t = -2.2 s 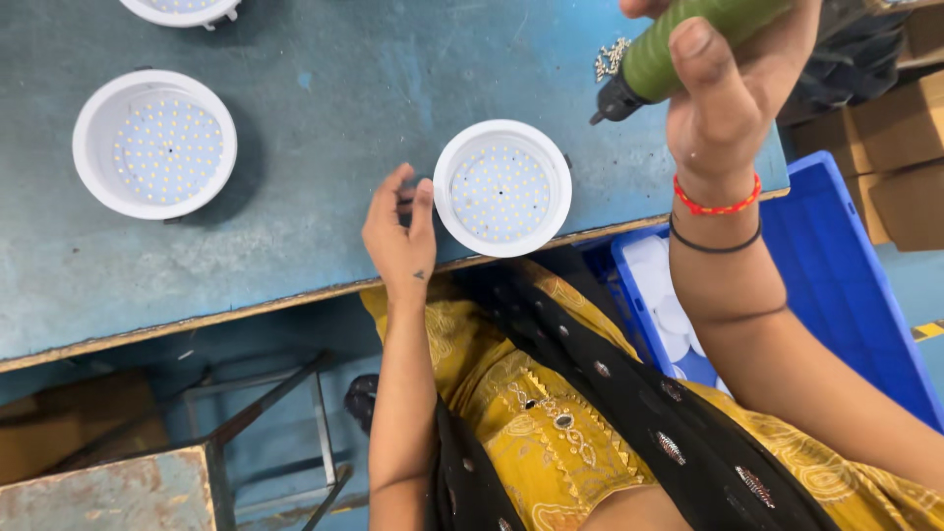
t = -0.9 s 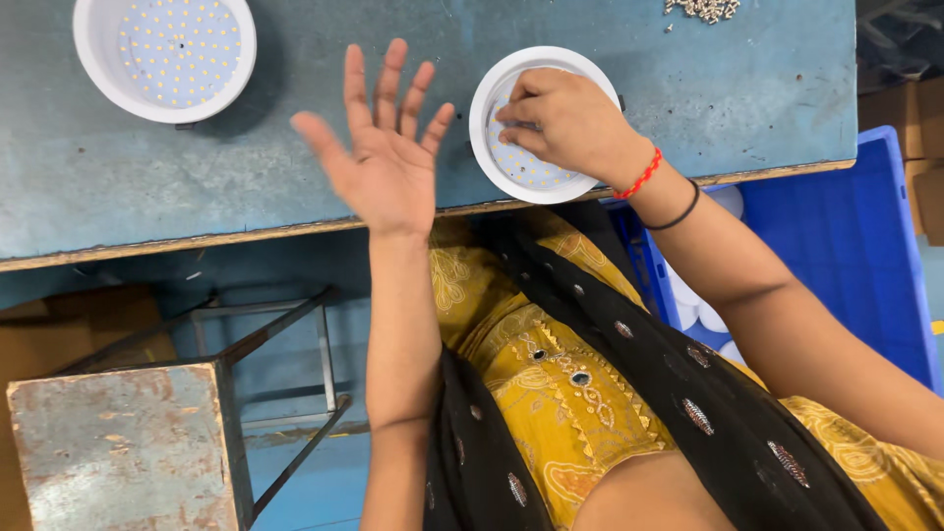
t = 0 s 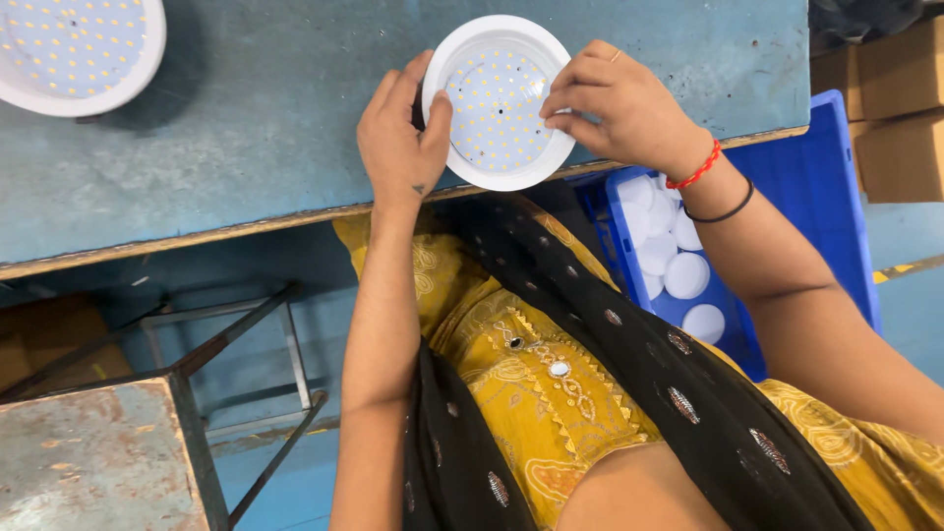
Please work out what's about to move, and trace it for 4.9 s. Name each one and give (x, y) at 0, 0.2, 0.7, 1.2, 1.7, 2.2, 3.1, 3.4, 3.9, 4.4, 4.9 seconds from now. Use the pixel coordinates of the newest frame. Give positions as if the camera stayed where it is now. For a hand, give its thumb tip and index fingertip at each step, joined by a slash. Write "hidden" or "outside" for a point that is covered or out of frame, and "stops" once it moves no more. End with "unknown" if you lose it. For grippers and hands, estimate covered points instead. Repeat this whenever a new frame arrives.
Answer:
small silver screw: (543, 121) (542, 124) (539, 127) (540, 128) (541, 129) (542, 126) (542, 121) (567, 83) hidden hidden hidden
left hand: (442, 95)/(428, 51) (448, 89)/(436, 45) (450, 87)/(441, 48) (450, 91)/(441, 53) (451, 94)/(442, 59) (450, 90)/(443, 54) (448, 90)/(439, 53) (448, 85)/(439, 50) (449, 76)/(441, 41) (442, 72)/(432, 38) (440, 79)/(433, 45)
right hand: (556, 125)/(551, 116) (549, 130)/(546, 124) (545, 126)/(547, 122) (549, 132)/(551, 125) (551, 127)/(549, 124) (552, 125)/(549, 120) (548, 113)/(545, 102) (584, 79)/(577, 73) (546, 119)/(541, 115) (539, 117)/(536, 109) (535, 118)/(531, 108)

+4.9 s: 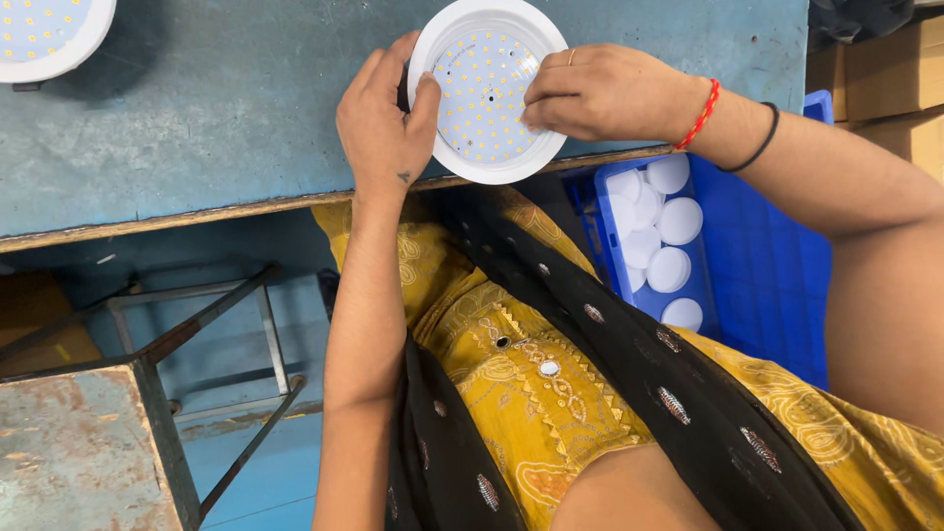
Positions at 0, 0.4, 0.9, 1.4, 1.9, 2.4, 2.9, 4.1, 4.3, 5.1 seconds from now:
small silver screw: hidden hidden hidden hidden hidden hidden (531, 46) (481, 50) (482, 55) (492, 59)
left hand: (427, 78)/(419, 37) (427, 81)/(418, 42) (429, 68)/(421, 33) (427, 69)/(418, 24) (426, 67)/(417, 27) (434, 61)/(421, 12) (446, 96)/(413, 59) (414, 49)/(407, 21) (421, 61)/(416, 35) (431, 65)/(426, 38)
right hand: (538, 129)/(535, 117) (546, 133)/(533, 126) (539, 121)/(532, 116) (541, 119)/(530, 113) (539, 125)/(535, 121) (534, 124)/(540, 112) (539, 41)/(537, 28) (485, 42)/(476, 38) (485, 50)/(477, 47) (495, 56)/(490, 52)

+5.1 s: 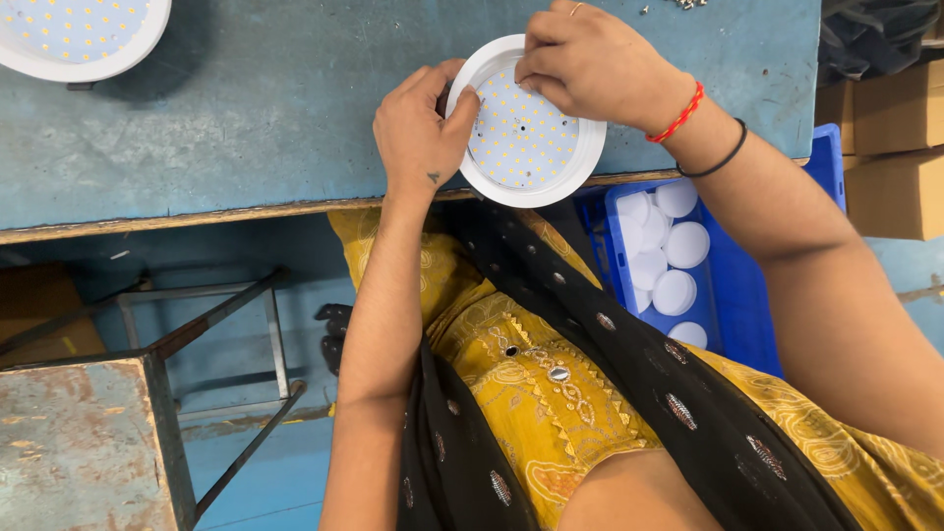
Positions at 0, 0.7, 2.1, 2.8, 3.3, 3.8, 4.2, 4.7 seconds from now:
white round LED light housing: (525, 121) (518, 118) (531, 112) (533, 112) (540, 115) (548, 92) (538, 87) (526, 93)
left hand: (471, 90)/(468, 66) (466, 88)/(465, 64) (480, 80)/(476, 52) (482, 77)/(479, 50) (486, 84)/(485, 57) (494, 57)/(489, 30) (485, 55)/(479, 27) (475, 63)/(470, 33)
right hand: (530, 84)/(525, 80) (512, 71)/(513, 70) (523, 65)/(518, 57) (520, 69)/(511, 58) (572, 47)/(581, 23) outside outside outside

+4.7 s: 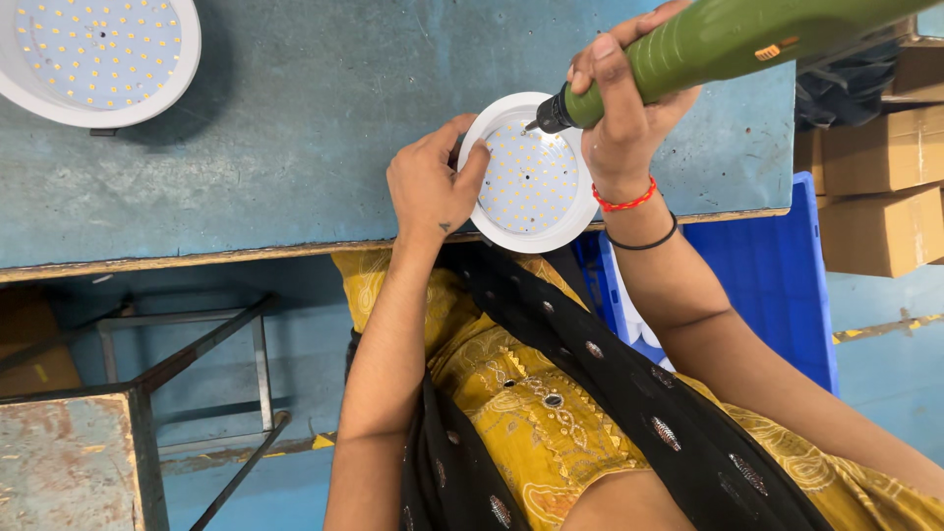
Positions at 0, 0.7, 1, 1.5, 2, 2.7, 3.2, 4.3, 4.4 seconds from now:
white round LED light housing: (529, 173) (525, 180) (526, 177) (526, 172) (538, 183) (554, 169) (575, 149) stops
green electric screwdriver: (705, 44) (682, 61) (672, 64) (652, 71) (749, 75) (895, 93) stops
left hand: (482, 145)/(478, 118) (479, 151)/(476, 126) (479, 150)/(475, 125) (480, 146)/(476, 122) (478, 177)/(468, 158) (506, 157)/(483, 126) (515, 122)/(502, 98) (532, 131)/(522, 121) (530, 130)/(520, 121)
right hand: (602, 44)/(645, 24) (581, 67)/(611, 54) (571, 73)/(598, 56) (563, 75)/(583, 62) (819, 72)/(834, 28) (664, 92)/(673, 76) (666, 75)/(673, 58) (648, 51)/(648, 41) (648, 66)/(649, 59)

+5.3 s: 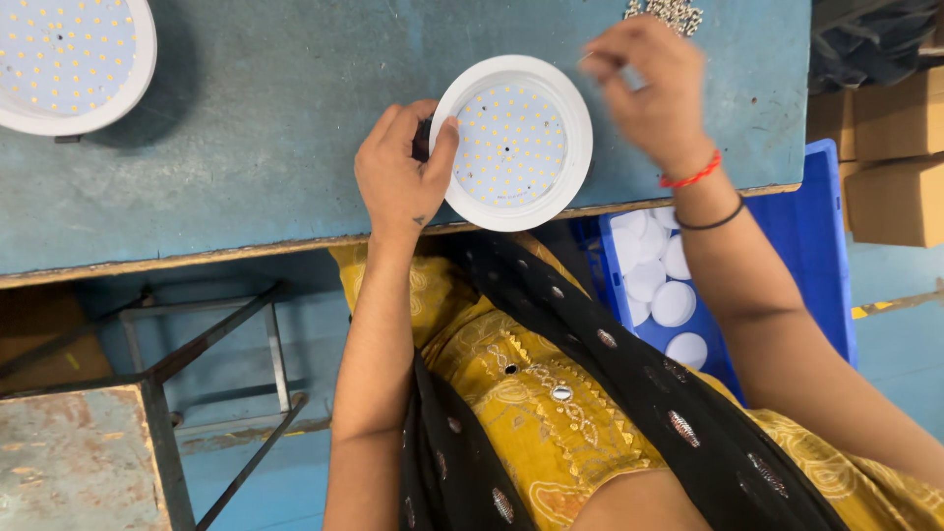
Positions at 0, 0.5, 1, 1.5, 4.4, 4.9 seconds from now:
white round LED light housing: (510, 143) (493, 139) stops
small silver screw: (586, 58) (467, 109) stops
left hand: (451, 121)/(440, 111) (436, 116)/(425, 106) stops
right hand: (586, 67)/(582, 60) (479, 112)/(478, 104) (482, 106)/(476, 103) (490, 106)/(480, 102) unknown

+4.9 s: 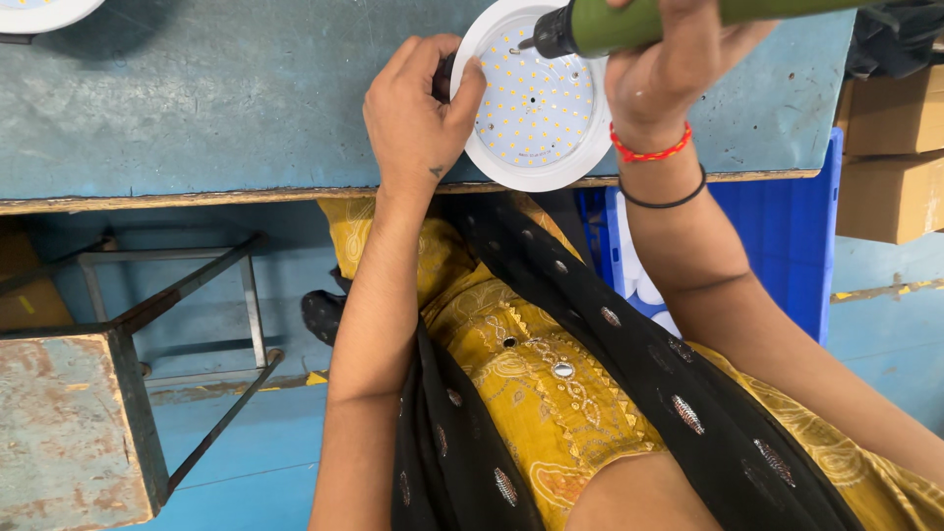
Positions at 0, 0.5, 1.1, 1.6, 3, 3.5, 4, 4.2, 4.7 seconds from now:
white round LED light housing: (535, 93) (536, 101) (526, 125) (535, 114) (539, 112) (537, 100) (546, 100) (544, 95) (541, 90)
green electric screwdriver: hidden outside outside hidden hidden hidden hidden (757, 21) (740, 12)
small silver screw: (512, 50) (519, 57) (528, 66) (511, 70) (510, 67) (515, 56) stops
left hand: (476, 60)/(463, 54) (474, 71)/(462, 63) (462, 92)/(450, 84) (472, 82)/(460, 71) (476, 81)/(463, 72) (472, 72)/(458, 64) (480, 71)/(467, 63) (480, 65)/(466, 57) (478, 59)/(465, 51)

